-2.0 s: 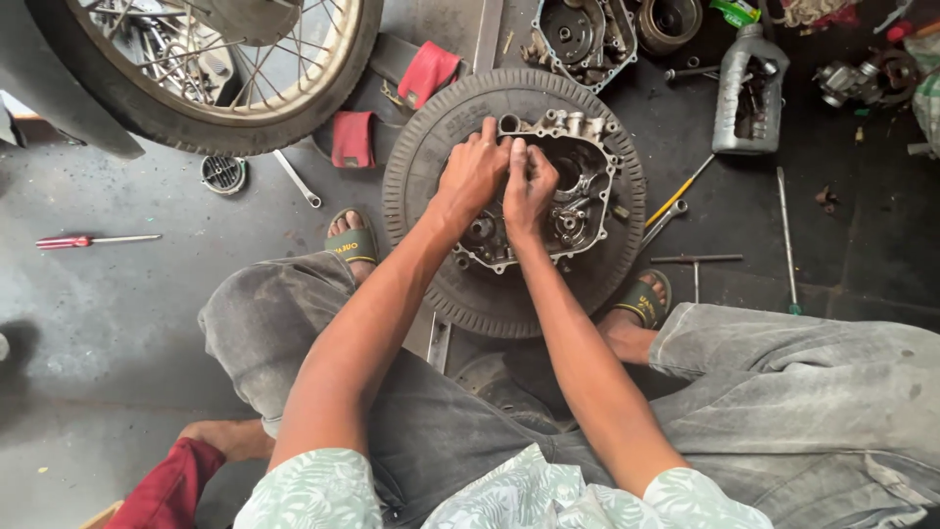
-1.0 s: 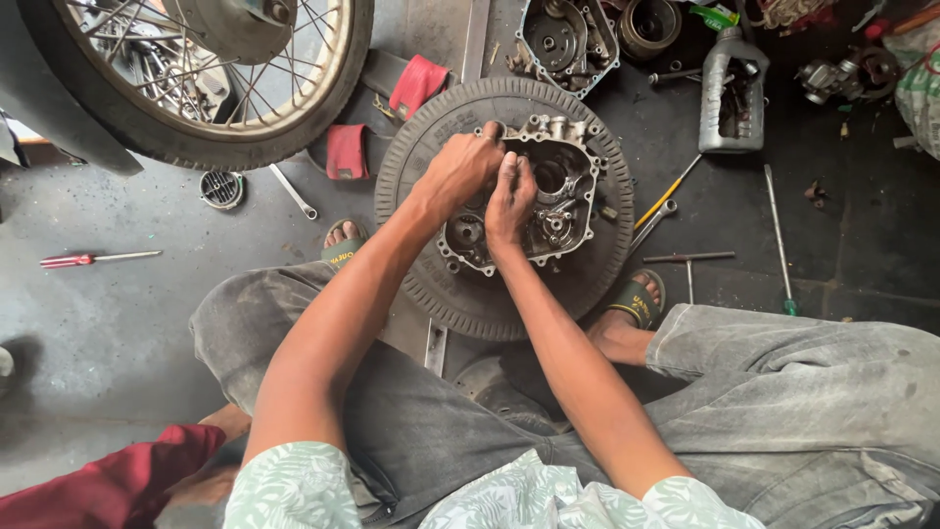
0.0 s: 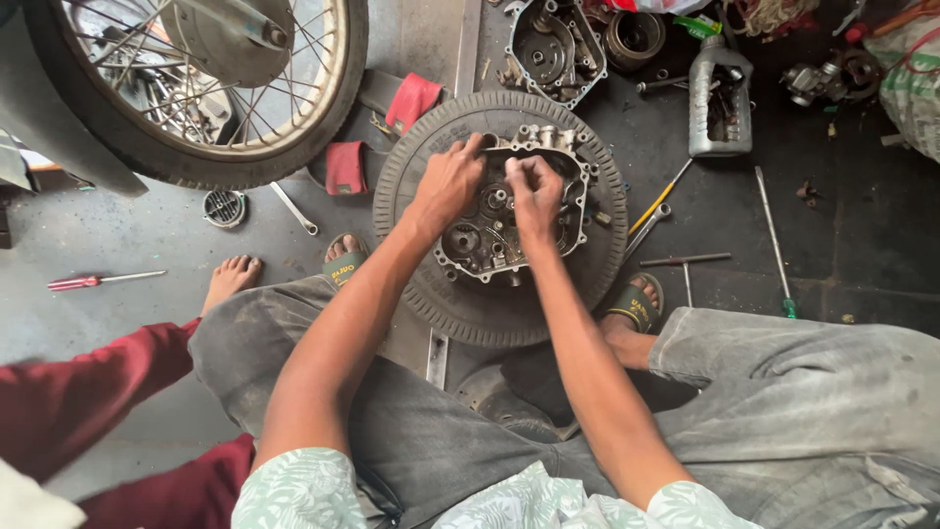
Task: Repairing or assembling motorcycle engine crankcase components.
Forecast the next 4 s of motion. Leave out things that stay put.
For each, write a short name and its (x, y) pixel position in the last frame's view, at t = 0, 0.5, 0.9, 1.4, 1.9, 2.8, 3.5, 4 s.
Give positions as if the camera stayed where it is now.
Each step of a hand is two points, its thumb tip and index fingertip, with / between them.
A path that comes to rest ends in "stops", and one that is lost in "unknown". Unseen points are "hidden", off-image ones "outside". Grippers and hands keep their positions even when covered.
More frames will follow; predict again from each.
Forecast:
right hand: (510, 161)/(510, 176) (486, 197)/(501, 184) (494, 199)/(494, 187) (474, 171)/(483, 188) (481, 158)/(485, 192) (469, 166)/(485, 196) (470, 160)/(483, 196) (502, 159)/(495, 178)

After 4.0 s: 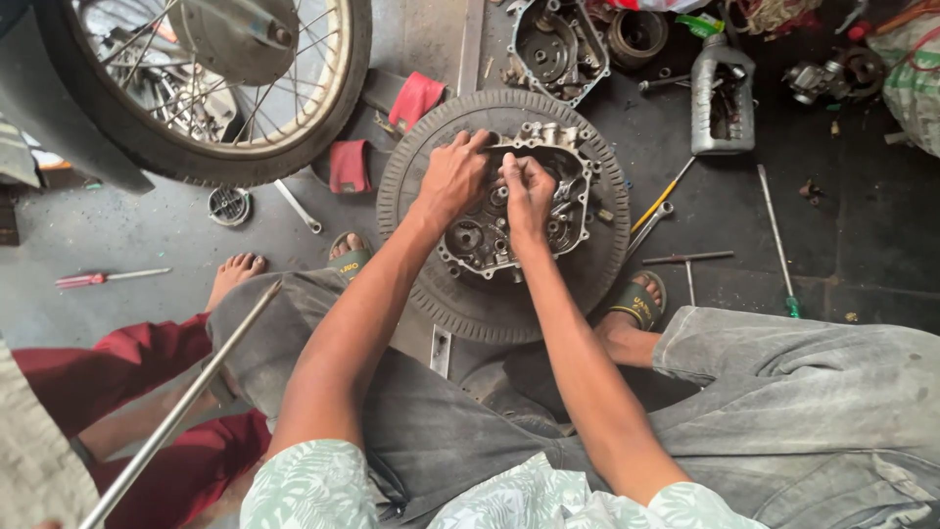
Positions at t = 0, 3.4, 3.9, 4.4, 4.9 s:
left hand: (492, 178)/(476, 173) (482, 189)/(497, 152) (480, 187)/(492, 153) (482, 189)/(494, 154) (485, 191)/(491, 165)
right hand: (508, 157)/(502, 176) (883, 365)/(892, 329) (853, 350)/(863, 320) unknown

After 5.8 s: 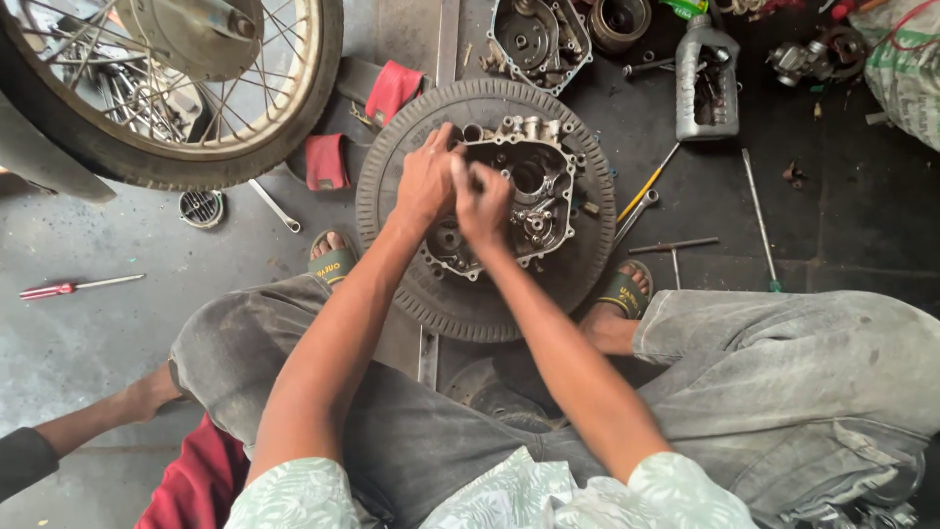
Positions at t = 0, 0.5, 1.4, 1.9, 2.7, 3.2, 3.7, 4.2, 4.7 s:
left hand: (466, 172)/(464, 155) (465, 170)/(463, 158) (474, 168)/(471, 151) (476, 164)/(478, 147) (480, 284)/(480, 260) (543, 408)/(550, 392) (552, 424)/(552, 414) (537, 421)/(544, 410) (543, 429)/(569, 416)
right hand: (453, 162)/(469, 187) (446, 179)/(468, 196) (462, 166)/(475, 188) (468, 158)/(478, 180) (475, 188)/(493, 179) (497, 197)/(504, 186) (499, 189)/(510, 177) (521, 186)/(507, 175) (522, 184)/(503, 170)

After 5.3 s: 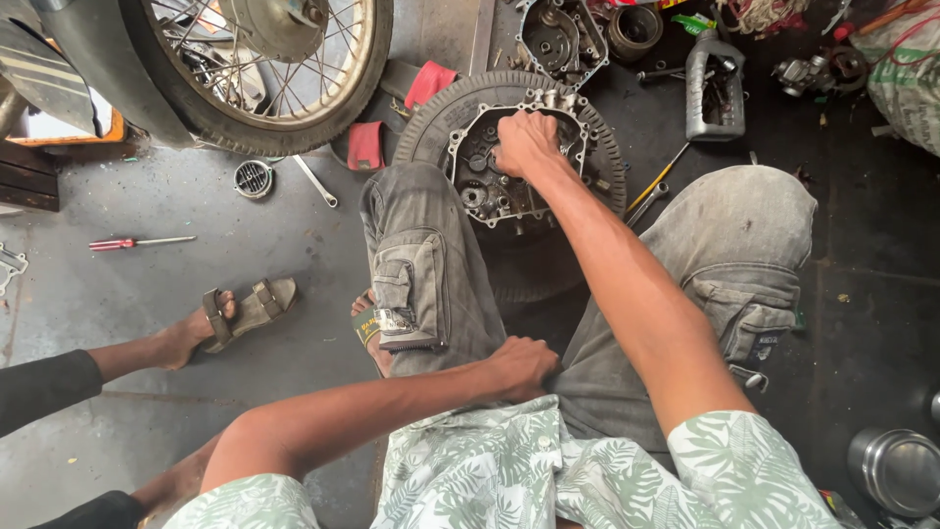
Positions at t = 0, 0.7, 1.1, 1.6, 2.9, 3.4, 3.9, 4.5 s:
left hand: (546, 397)/(549, 379) (535, 372)/(564, 361) (539, 377)/(551, 363) (535, 345)/(548, 333) (476, 155)/(458, 139) (475, 151)/(470, 138) (472, 152)/(471, 126) (477, 162)/(471, 150)
right hand: (502, 153)/(517, 146) (499, 151)/(514, 140) (517, 156)/(517, 150) (500, 157)/(510, 149) (465, 168)/(485, 162) (460, 155)/(478, 175) (459, 156)/(479, 173) (465, 150)/(473, 165)

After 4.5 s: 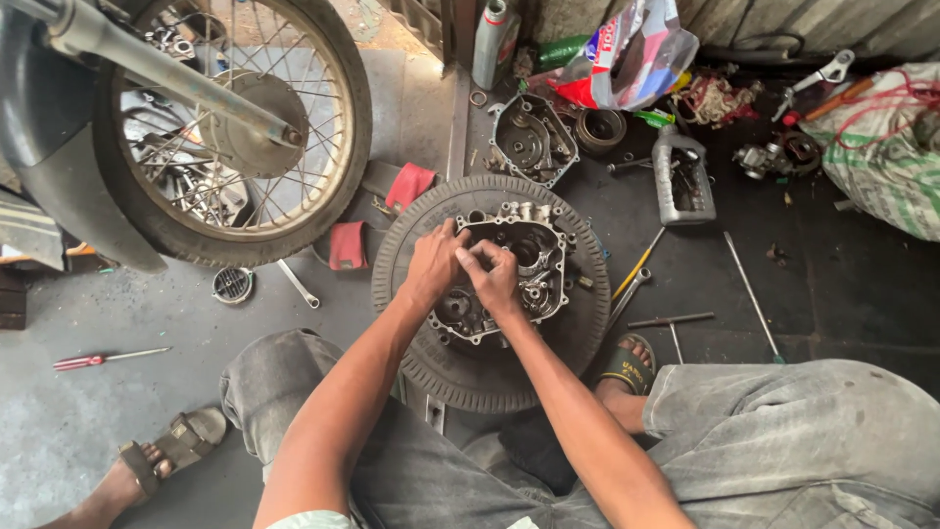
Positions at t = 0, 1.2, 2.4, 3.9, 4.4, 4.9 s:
right hand: (460, 252)/(468, 264) (461, 245)/(475, 267) (464, 259)/(484, 257) (502, 284)/(493, 274) (498, 275)/(501, 269) (492, 278)/(502, 268)

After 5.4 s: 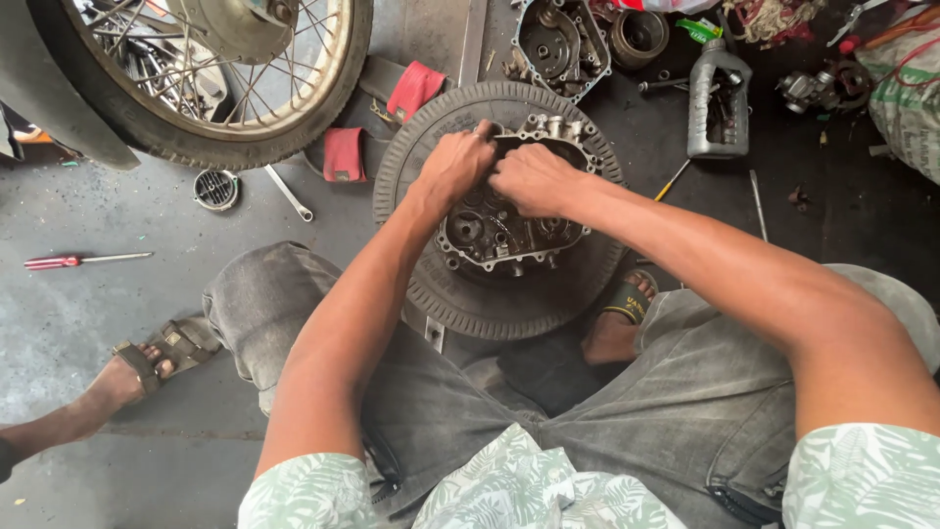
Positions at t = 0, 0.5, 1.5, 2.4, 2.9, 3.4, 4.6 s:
right hand: (514, 192)/(511, 186) (518, 196)/(513, 188) (503, 197)/(523, 187) (500, 190)/(521, 188) (497, 191)/(519, 189) (496, 195)/(518, 189) (513, 154)/(508, 184)

